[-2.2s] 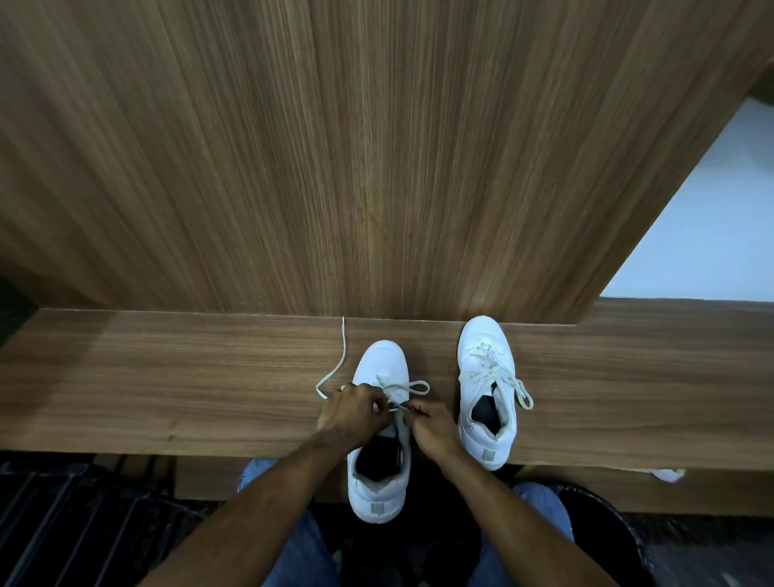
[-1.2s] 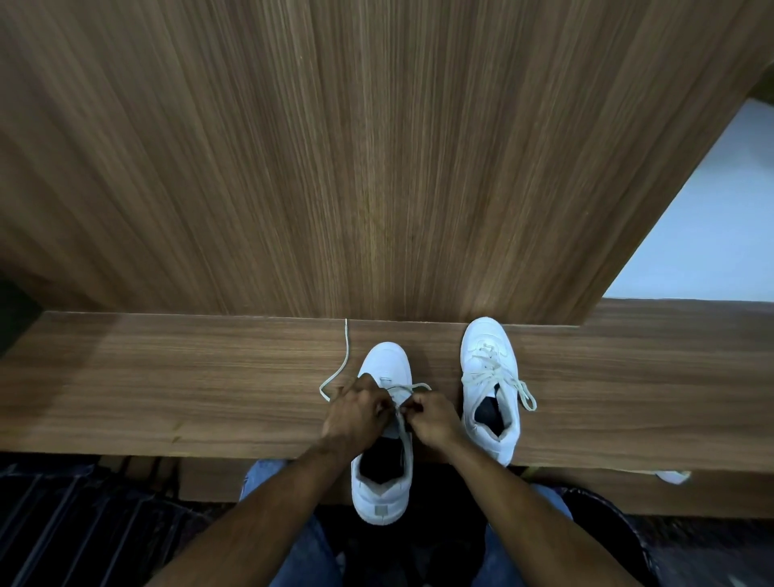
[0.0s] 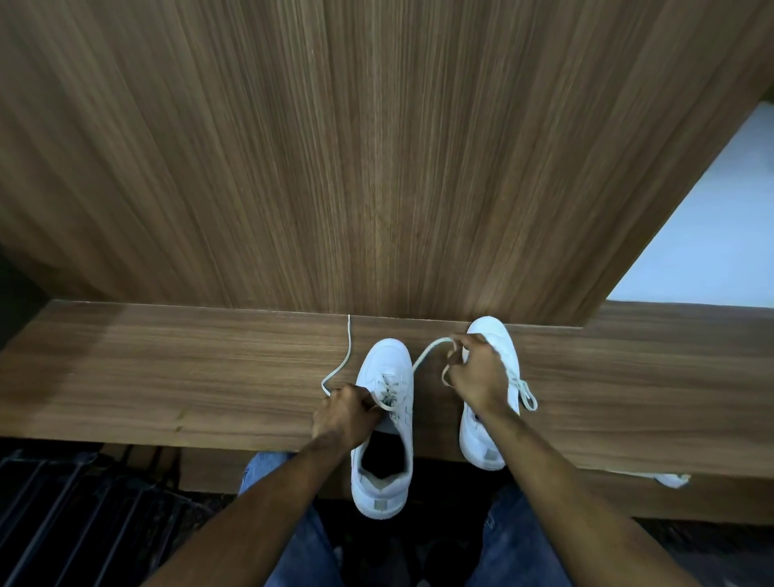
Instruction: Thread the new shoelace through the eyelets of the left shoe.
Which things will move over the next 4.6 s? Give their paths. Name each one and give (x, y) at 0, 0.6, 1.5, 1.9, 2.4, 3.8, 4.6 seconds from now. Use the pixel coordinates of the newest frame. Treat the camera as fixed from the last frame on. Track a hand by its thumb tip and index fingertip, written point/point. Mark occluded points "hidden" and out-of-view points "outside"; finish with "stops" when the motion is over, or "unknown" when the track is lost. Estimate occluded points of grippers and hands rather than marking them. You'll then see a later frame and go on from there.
white shoelace: (391, 392) (389, 396) (387, 396) (387, 396) (414, 385) (390, 395) (384, 400)
left hand: (377, 407)/(371, 407) (379, 407)/(371, 407) (367, 414)/(368, 419) (353, 399)/(349, 395) (425, 387)/(424, 383) (386, 399)/(390, 404) (369, 411)/(369, 416)
right hand: (455, 354)/(449, 339) (406, 410)/(396, 396) (406, 407)/(402, 408) (420, 409)/(413, 405) (413, 352)/(413, 334) (399, 408)/(385, 394) (391, 409)/(390, 408)

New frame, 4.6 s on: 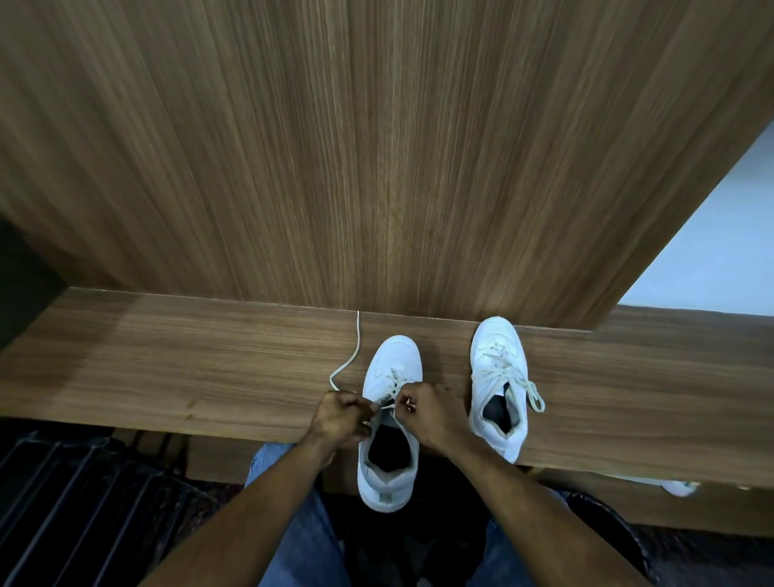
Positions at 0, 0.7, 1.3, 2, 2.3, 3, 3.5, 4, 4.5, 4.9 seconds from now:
white shoelace: (392, 396) (385, 396) (388, 397) (380, 397) (385, 392) (363, 391) (384, 391) (392, 385) stops
left hand: (376, 407)/(377, 411) (376, 406)/(377, 410) (366, 404)/(376, 402) (350, 381)/(351, 397) (369, 386)/(375, 387) (320, 327)/(313, 334) (383, 399)/(372, 410) (419, 305)/(406, 328) (393, 336)/(383, 345) (367, 344)/(361, 353)
right hand: (399, 405)/(398, 404) (389, 400)/(388, 402) (384, 407)/(387, 402) (386, 416)/(411, 421) (392, 415)/(411, 415) (388, 418)/(412, 427) (387, 418)/(411, 431) (391, 349)/(388, 353) (420, 359)/(420, 338) (448, 352)/(446, 360)

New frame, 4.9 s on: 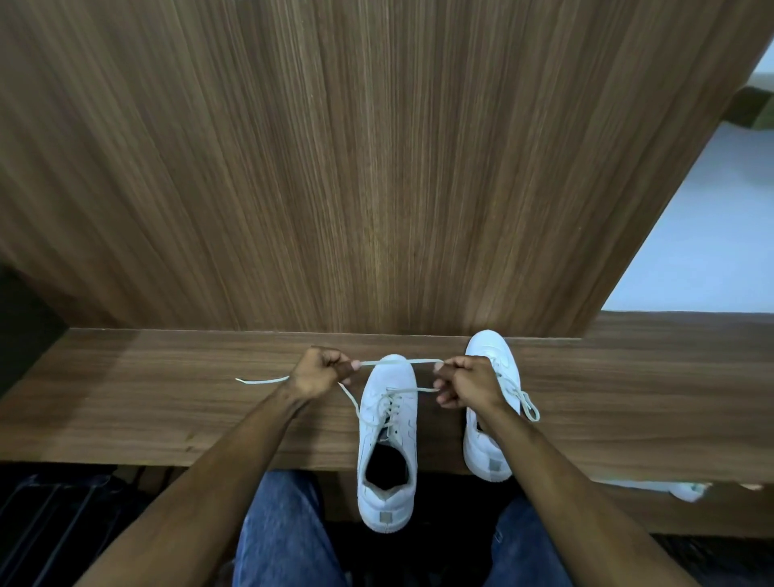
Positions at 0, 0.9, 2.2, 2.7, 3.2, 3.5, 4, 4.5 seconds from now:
left hand: (359, 364)/(353, 373) (377, 391)/(378, 397) (395, 428)/(391, 430) (397, 427)/(395, 429) (392, 431)/(385, 419) (387, 424)/(387, 414) (386, 426)/(385, 420) (388, 423)/(385, 422)
right hand: (438, 367)/(436, 375) (387, 446)/(407, 421) (407, 426)/(401, 439) (405, 429)/(402, 434) (478, 340)/(470, 334) (418, 424)/(413, 422) (462, 370)/(462, 342) (452, 374)/(440, 371)

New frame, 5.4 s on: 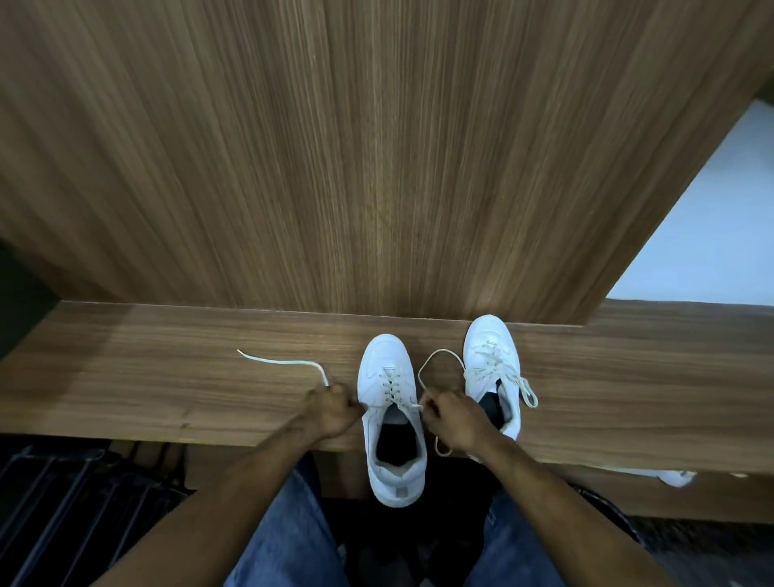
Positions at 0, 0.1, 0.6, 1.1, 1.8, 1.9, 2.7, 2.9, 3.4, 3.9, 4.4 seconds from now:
white shoelace: (392, 392) (392, 392) (409, 359) (410, 370) (411, 363) (414, 366) (398, 352) (401, 355) (391, 394) stops
left hand: (362, 402)/(351, 414) (366, 389)/(358, 407) (431, 283)/(424, 319) (456, 303)/(434, 331) (404, 343)/(408, 346) (412, 356)/(422, 348) (350, 291)/(354, 302) (300, 282)/(296, 291) (320, 366)/(316, 352) (371, 394)/(365, 393) (362, 352)/(364, 365)
right hand: (427, 405)/(423, 408) (432, 398)/(423, 394) (425, 287)/(416, 306) (416, 333)/(418, 352) (413, 317)/(409, 337) (412, 323)/(407, 343) (444, 321)/(442, 327) (478, 335)/(479, 329) (454, 386)/(451, 374) (425, 403)/(429, 399) (437, 369)/(440, 384)

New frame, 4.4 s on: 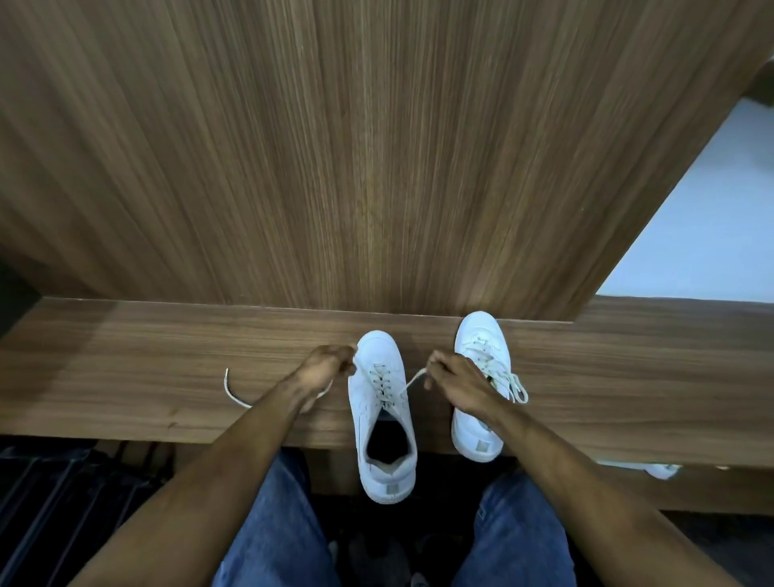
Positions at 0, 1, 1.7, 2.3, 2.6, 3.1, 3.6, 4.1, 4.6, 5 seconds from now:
white shoelace: (383, 391) (387, 391) (393, 376) (399, 372) (395, 386) (400, 365) (397, 378) (388, 380) (381, 382) (390, 390)
left hand: (353, 349)/(355, 363) (384, 366)/(363, 343) (381, 369)/(377, 342) (378, 364)/(381, 346) (378, 368)/(370, 335) (423, 371)/(429, 380) (391, 361)/(408, 369) (390, 368)/(404, 370) (388, 402)/(381, 401) (384, 410)/(384, 409)
right hand: (428, 366)/(431, 381) (412, 412)/(415, 419) (403, 318)/(407, 320) (448, 321)/(429, 324) (454, 326)/(446, 328) (427, 326)/(412, 322) (428, 379)/(415, 378) (384, 401)/(388, 413) (401, 401)/(396, 409) (390, 395)/(395, 404)

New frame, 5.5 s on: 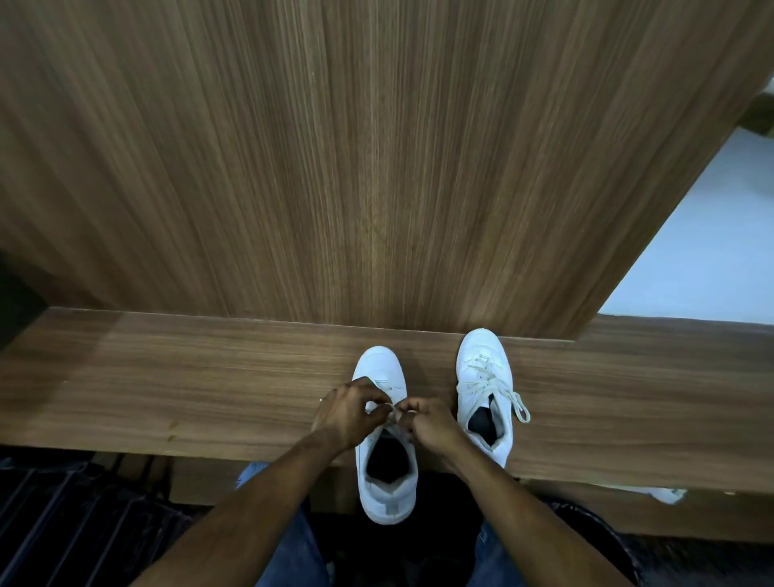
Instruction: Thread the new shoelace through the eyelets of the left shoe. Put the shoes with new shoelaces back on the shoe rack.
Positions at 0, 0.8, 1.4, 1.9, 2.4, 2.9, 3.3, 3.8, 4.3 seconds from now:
white sneaker (left foot): (385, 436) (385, 436) (385, 436) (383, 422) (364, 419) (104, 450) outside outside outside
white sneaker (right foot): (485, 399) (485, 399) (485, 399) (484, 404) (418, 425) (89, 436) outside outside outside
white shoelace: (391, 409) (388, 408) (384, 412) outside stops
left hand: (391, 407)/(390, 405) (391, 401)/(383, 419) (354, 409)/(352, 423) (424, 488)/(395, 466) (386, 462)/(383, 440) (146, 452)/(127, 453) outside outside outside
right hand: (393, 415)/(389, 420) (398, 414)/(392, 414) (444, 424)/(437, 414) (458, 447)/(470, 430) (410, 457)/(410, 450) (180, 431)/(182, 411) outside outside (20, 514)/outside

